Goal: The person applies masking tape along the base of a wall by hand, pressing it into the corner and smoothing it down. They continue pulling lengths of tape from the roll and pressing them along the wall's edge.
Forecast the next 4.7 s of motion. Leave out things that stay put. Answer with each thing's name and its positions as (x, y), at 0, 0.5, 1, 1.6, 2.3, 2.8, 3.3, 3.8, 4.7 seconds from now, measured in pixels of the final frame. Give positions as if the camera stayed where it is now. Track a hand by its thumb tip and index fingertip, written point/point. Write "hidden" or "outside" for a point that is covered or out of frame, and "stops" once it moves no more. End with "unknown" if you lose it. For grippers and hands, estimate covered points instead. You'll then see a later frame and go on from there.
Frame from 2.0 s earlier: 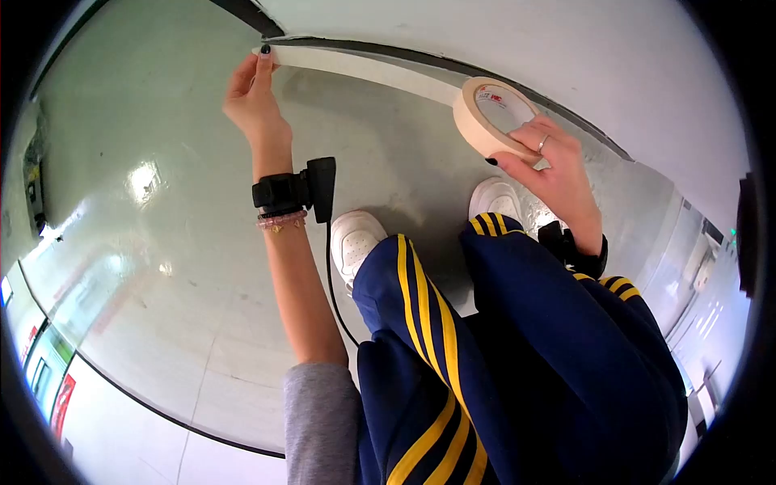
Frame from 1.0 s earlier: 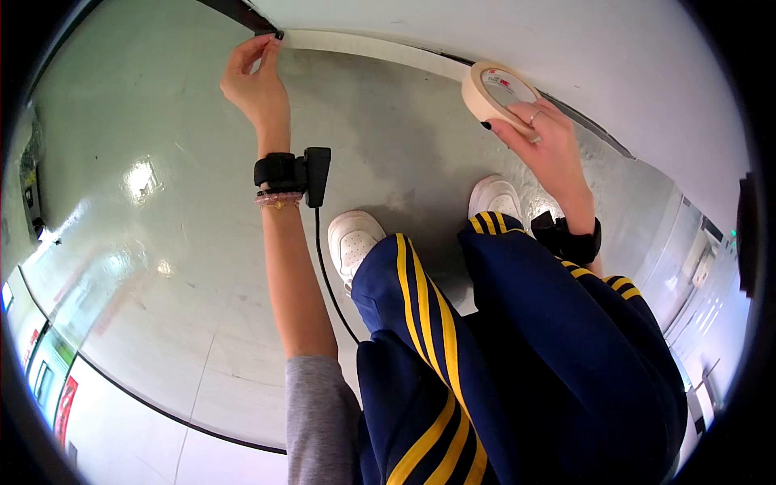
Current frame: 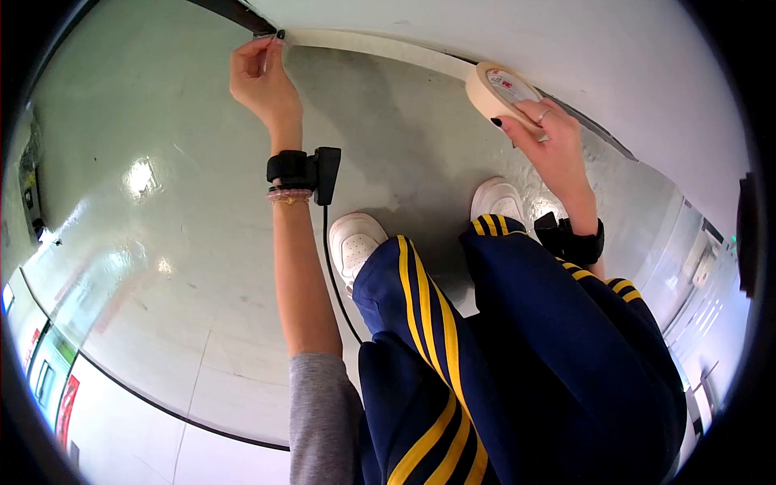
roll of beige masking tape: (504, 99) (503, 98) (505, 101) (508, 110) (508, 142) (504, 126) (507, 155) (482, 172) (572, 179)
long strip of masking tape: (378, 45) (379, 44) (382, 42) (393, 43) (405, 62) (401, 57) (402, 74) (359, 79) (435, 101)
left hand: (276, 38)/(272, 39) (279, 34)/(267, 37) (308, 29)/(310, 33) (346, 25)/(367, 36) (335, 27)/(351, 21) (288, 25)/(333, 23) (274, 32)/(326, 29) (265, 43)/(318, 44) (275, 36)/(316, 41)
right hand: (499, 121)/(509, 104) (499, 119)/(509, 104) (498, 123)/(507, 108) (502, 132)/(513, 113) (532, 181)/(518, 158) (515, 148)/(503, 129) (514, 194)/(514, 170) (508, 223)/(491, 188) (573, 220)/(584, 195)

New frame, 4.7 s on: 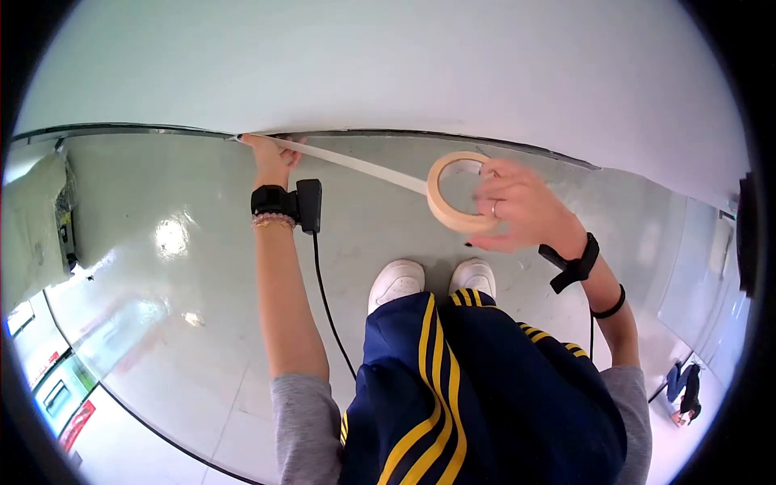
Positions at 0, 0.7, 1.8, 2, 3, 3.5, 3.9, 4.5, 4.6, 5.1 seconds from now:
roll of beige masking tape: (466, 192) (529, 190) (601, 182) (610, 195) (607, 173) (606, 172) (594, 189) (592, 196) (591, 196) (585, 198)
long strip of masking tape: (342, 159) (391, 160) (462, 151) (468, 153) (470, 138) (466, 136) (480, 151) (459, 147) (467, 149) (491, 145)
left hand: (242, 128)/(277, 125) (241, 128)/(272, 126) (247, 123)/(268, 129) (247, 123)/(270, 128) (258, 117)/(274, 127) (252, 120)/(272, 128) (249, 116)/(271, 124) (251, 129)/(277, 134) (252, 132)/(262, 131) (608, 199)/(613, 186)
right hand: (474, 231)/(487, 204) (529, 233)/(553, 214) (610, 200)/(617, 195) (610, 198)/(620, 202) (614, 178)/(620, 177) (612, 172)/(617, 173) (615, 202)/(614, 199) stops

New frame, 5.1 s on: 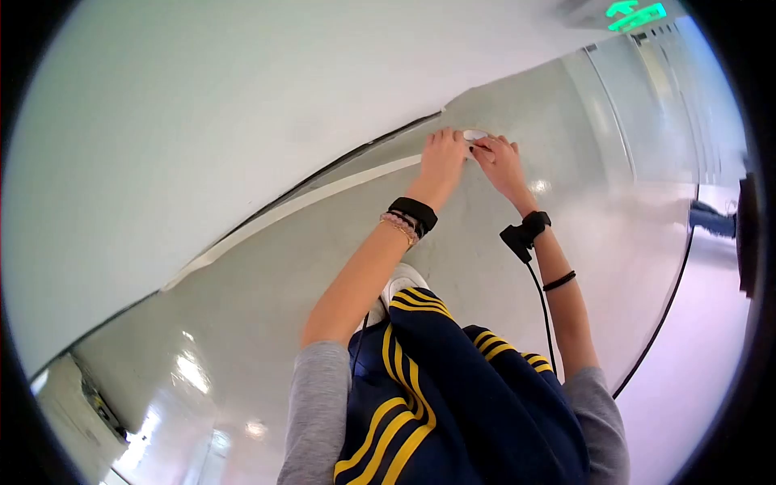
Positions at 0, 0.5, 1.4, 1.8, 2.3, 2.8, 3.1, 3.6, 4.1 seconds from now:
roll of beige masking tape: (475, 142) (482, 136) (513, 126) (503, 146) (492, 152) (474, 135) (511, 157) stops
long strip of masking tape: (309, 198) (319, 190) (323, 193) (334, 180) (317, 183) (321, 197) (316, 192) (315, 197) (318, 200)
left hand: (460, 151)/(457, 136) (469, 144)/(467, 142) (494, 157)/(499, 158) (485, 131)/(493, 122) (471, 136)/(483, 126) (463, 141)/(489, 107) (416, 175)/(422, 129) (194, 298)/(190, 287) (216, 333)/(207, 321)
right hand: (476, 145)/(475, 141) (482, 148)/(481, 144) (522, 124)/(522, 123) (503, 154)/(502, 141) (488, 136)/(484, 129) (503, 126)/(500, 123) (512, 110)/(507, 105) (498, 127)/(496, 118) (493, 133)/(493, 128)

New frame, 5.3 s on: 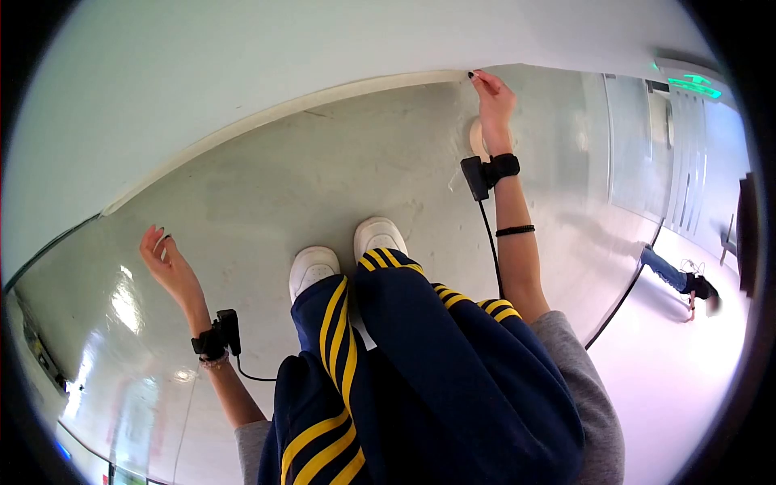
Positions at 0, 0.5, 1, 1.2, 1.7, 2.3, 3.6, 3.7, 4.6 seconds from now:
long strip of masking tape: (285, 109) (283, 109) (261, 118) (259, 118) (258, 119) (272, 112) (297, 77) (297, 78) (291, 94)
left hand: (165, 236)/(154, 223) (168, 232)/(147, 220) (143, 199)/(108, 207) (142, 193)/(105, 203) (205, 160)/(149, 169) (294, 130)/(230, 120) (281, 105)/(242, 85) (281, 106)/(241, 87) (296, 129)/(250, 104)
right hand: (475, 73)/(475, 70) (477, 74)/(476, 69) (479, 74)/(479, 68) (480, 75)/(480, 69) (483, 74)/(484, 68) (482, 75)/(483, 69) (489, 78)/(488, 72) (489, 81)/(487, 74) (481, 69)/(481, 64)

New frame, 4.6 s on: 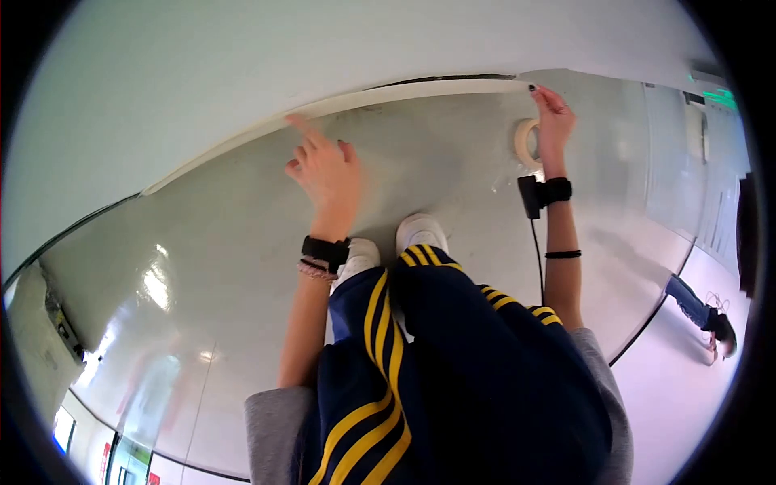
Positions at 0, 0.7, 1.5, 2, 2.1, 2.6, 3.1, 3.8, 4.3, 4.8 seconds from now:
long strip of masking tape: (333, 103) (359, 99) (363, 101) (351, 100) (353, 98) (325, 108) (323, 104) (340, 84) (368, 88) (379, 88)
left hand: (339, 142)/(289, 114) (361, 141)/(313, 109) (365, 141)/(317, 111) (378, 118)/(318, 102) (390, 117)/(341, 98) (398, 134)/(390, 130) (408, 115)/(394, 96) (413, 99)/(414, 63) (442, 108)/(458, 73) (451, 108)/(487, 78)
right hand: (536, 89)/(536, 83) (545, 81)/(545, 76) (546, 82)/(546, 79) (542, 80)/(541, 76) (542, 80)/(540, 76) (513, 77)/(512, 73) (494, 75)/(493, 70) (498, 76)/(496, 70) (516, 71)/(515, 65) (525, 74)/(525, 70)

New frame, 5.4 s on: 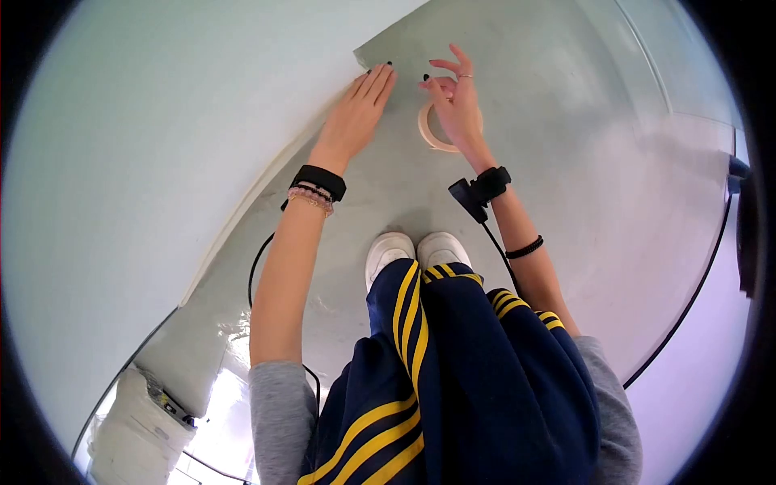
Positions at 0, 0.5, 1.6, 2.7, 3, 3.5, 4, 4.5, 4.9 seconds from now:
long strip of masking tape: (269, 173) (259, 160) (276, 182) stops
left hand: (369, 103)/(393, 70) (380, 57)/(378, 34) (337, 46)/(341, 3) (311, 51)/(338, 21) (329, 110)/(335, 70) (353, 287)/(347, 287) (367, 312)/(365, 318) (376, 291)/(374, 289) (377, 291)/(376, 291)
right hand: (431, 78)/(443, 52) (437, 77)/(446, 44) (443, 70)/(440, 45) (443, 75)/(433, 58) (430, 75)/(419, 63) (407, 91)/(403, 95) (409, 91)/(414, 89) (325, 196)/(326, 190) (362, 211)/(356, 204)

